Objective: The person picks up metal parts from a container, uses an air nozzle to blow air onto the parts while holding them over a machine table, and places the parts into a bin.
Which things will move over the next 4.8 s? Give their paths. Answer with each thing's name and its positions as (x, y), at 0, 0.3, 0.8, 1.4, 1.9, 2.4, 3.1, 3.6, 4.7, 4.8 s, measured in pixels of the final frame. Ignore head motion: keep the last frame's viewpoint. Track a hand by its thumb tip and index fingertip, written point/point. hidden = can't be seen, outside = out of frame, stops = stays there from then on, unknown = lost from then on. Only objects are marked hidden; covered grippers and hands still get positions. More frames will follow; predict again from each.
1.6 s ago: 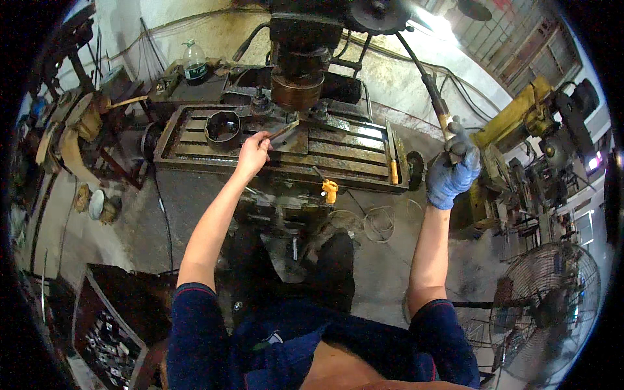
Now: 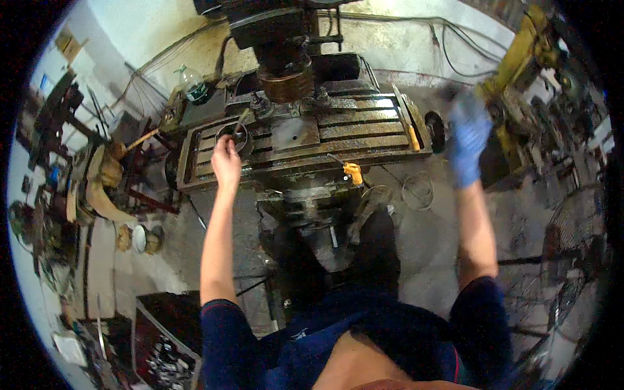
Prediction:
yellow air blow gun: (351, 171) (351, 171) (372, 156) (318, 129) (319, 238) (304, 266) (307, 255) (317, 245) (348, 152) (346, 153)
wooden-handled oil brush: (239, 124) (235, 131) (233, 138) stops
small square metal part: hidden hidden hidden hidden hidden hidden (157, 358) (225, 222) hidden hidden
left hand: (230, 141)/(229, 137) (235, 147)/(230, 145) (218, 200)/(215, 197) (238, 220)/(235, 218) (272, 208)/(279, 206) (196, 309)/(194, 300) (160, 354)/(154, 353) (210, 222)/(216, 207) (292, 137)/(298, 132) (293, 138)/(299, 133)
right hand: (452, 101)/(457, 90) (364, 183)/(368, 177) (359, 172)/(367, 157) (328, 141)/(344, 138) (339, 250)/(351, 239) (330, 274)/(329, 262) (330, 264)/(332, 253) (334, 259)/(335, 245) (350, 170)/(349, 162) (347, 169)/(347, 161)

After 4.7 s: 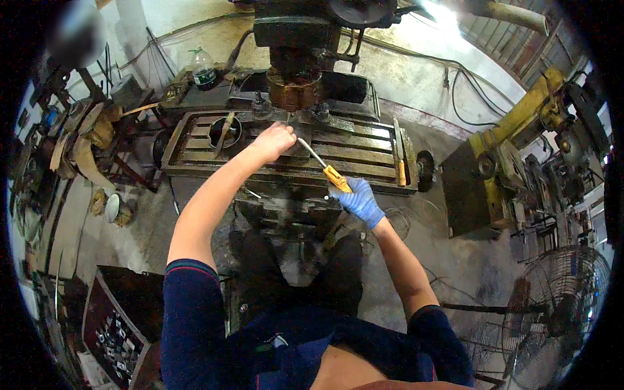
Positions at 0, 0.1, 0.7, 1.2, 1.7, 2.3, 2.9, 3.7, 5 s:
yellow air blow gun: (331, 174) (329, 174) (330, 192) stops
machine feed lever with pipe handle: (497, 12) (497, 12) (497, 12) (497, 12) (488, 7) (454, 68) (449, 88) (433, 98) (442, 74)
small square metal part: hidden hidden (291, 139) (293, 122) (294, 118) (292, 120) (291, 122) hidden hidden
left hand: (280, 147)/(287, 143) (281, 148)/(288, 145) (284, 146)/(286, 137) (291, 128)/(291, 123) (294, 125)/(284, 119) (291, 125)/(282, 124) (290, 133)/(282, 130) (259, 214)/(258, 217) (283, 220)/(280, 219)
right hand: (329, 191)/(330, 183) (327, 190)/(328, 181) (340, 206)/(345, 202) (388, 224)/(389, 221) unknown

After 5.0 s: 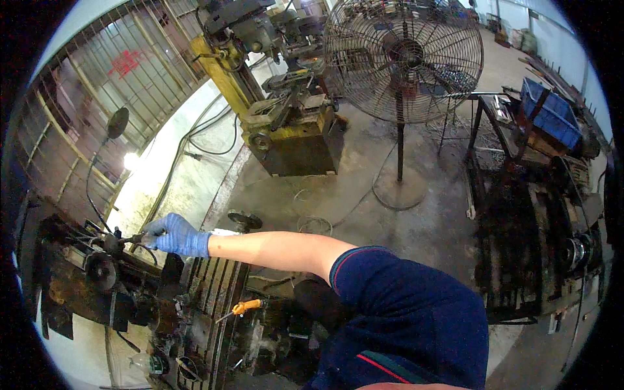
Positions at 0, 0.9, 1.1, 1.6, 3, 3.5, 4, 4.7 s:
yellow air blow gun: (243, 307) (243, 307) (243, 307) (241, 315) (210, 309) (281, 354) (285, 389) (270, 382)
machine feed lever with pipe handle: (138, 239) (95, 202) stops
left hand: (268, 344)/(268, 346) (276, 354)/(275, 356) (281, 357)/(280, 359) (298, 389)/outside outside (257, 372)/(256, 367) outside outside
right hand: (147, 244)/(151, 243) (176, 261)/(172, 250) (256, 293)/(259, 286) (252, 320)/(255, 313) (224, 316)/(231, 301) (292, 347)/(292, 331) (295, 380)/(292, 373) (285, 376)/(282, 372)

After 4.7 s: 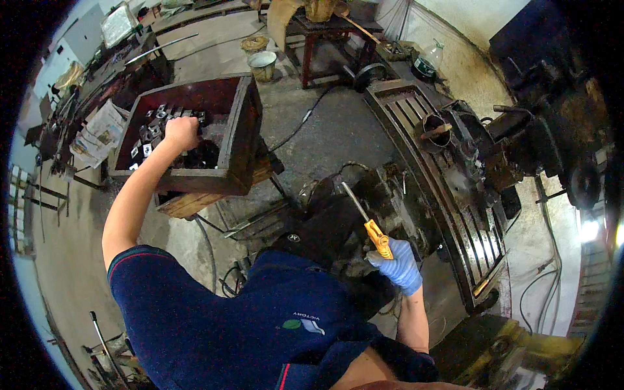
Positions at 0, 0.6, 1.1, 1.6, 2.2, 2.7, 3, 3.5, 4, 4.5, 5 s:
yellow air blow gun: (375, 234) (376, 241) (430, 254) (471, 262) (442, 248) stops
small square metal part: hidden (203, 109) (420, 182) (457, 183) (460, 180) (472, 180) (474, 178) (472, 175) (471, 176) hidden hidden
left hand: (197, 138)/(188, 131) (201, 105)/(197, 94) (418, 174)/(419, 176) (452, 186)/(457, 181) (455, 180)/(462, 177) (466, 181)/(469, 179) (468, 179)/(467, 171) (467, 179)/(466, 169) (466, 178)/(466, 168) (458, 173)/(459, 167) (430, 138)/(435, 122)
right hand: (367, 257)/(370, 248) (367, 262)/(372, 253) (415, 270)/(417, 271) (454, 267)/(454, 266) (440, 256)/(441, 259) (430, 311)/(430, 309) (472, 318)/(476, 315) unknown

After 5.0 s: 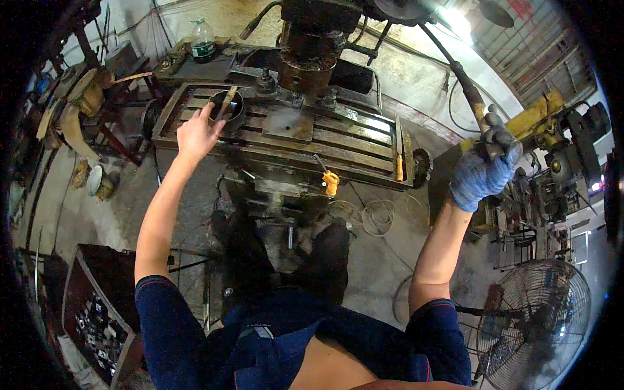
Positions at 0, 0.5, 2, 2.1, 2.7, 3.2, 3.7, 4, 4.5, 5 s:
yellow air blow gun: (330, 179) (330, 179) (330, 179) (330, 179) (330, 179) (330, 179) (330, 179) (330, 179) (326, 176) (321, 157)
wooden-handled oil brush: (225, 105) (244, 103) (286, 111) (286, 111) (291, 110) (294, 103) (263, 100) (222, 91) (219, 108) (219, 108)
machine feed lever with pipe handle: (471, 95) (473, 98) (452, 100) (453, 101) (472, 99) (512, 84) (520, 67) (524, 56) (530, 36) (530, 36)
left hand: (221, 121)/(213, 104) (225, 112)/(227, 110) (268, 119)/(269, 115) (268, 119)/(269, 115) (270, 116)/(270, 115) (276, 110)/(275, 107) (245, 111)/(245, 108) (208, 105)/(207, 98) (198, 121)/(192, 113) (127, 132)/(127, 118)
right hand: (515, 143)/(496, 131) (517, 146)/(494, 135) (484, 158)/(465, 149) (487, 157)/(467, 146) (512, 145)/(494, 133) (538, 105)/(542, 99) (574, 61)/(552, 46) (396, 179)/(396, 175) (316, 187)/(319, 184) (323, 179)/(342, 164)

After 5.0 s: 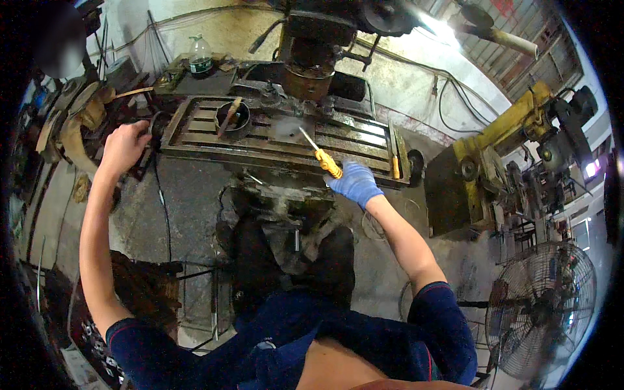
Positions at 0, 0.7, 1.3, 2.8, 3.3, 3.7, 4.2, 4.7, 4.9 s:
yellow air blow gun: (325, 160) (317, 171) (295, 207) (300, 220) (332, 213) (366, 156) (336, 171) (330, 184) (330, 184)
small square metal part: hidden hidden (106, 318) (173, 183) (281, 178) (280, 138) (287, 119) (289, 123) (294, 119)
left hand: (145, 135)/(145, 122) (72, 248)/(66, 241) (109, 321)/(99, 316) (175, 168)/(175, 172) (287, 168)/(282, 169) (280, 126)/(280, 127) (295, 124)/(283, 123) (289, 131)/(286, 127) (291, 126)/(291, 121)
right hand: (328, 180)/(344, 166) (325, 189)/(339, 188) (302, 228)/(307, 221) (304, 244)/(308, 231) (336, 231)/(346, 228) (356, 175)/(359, 169) (328, 179)/(332, 179) (350, 203)/(351, 202) (375, 221)/(375, 220)

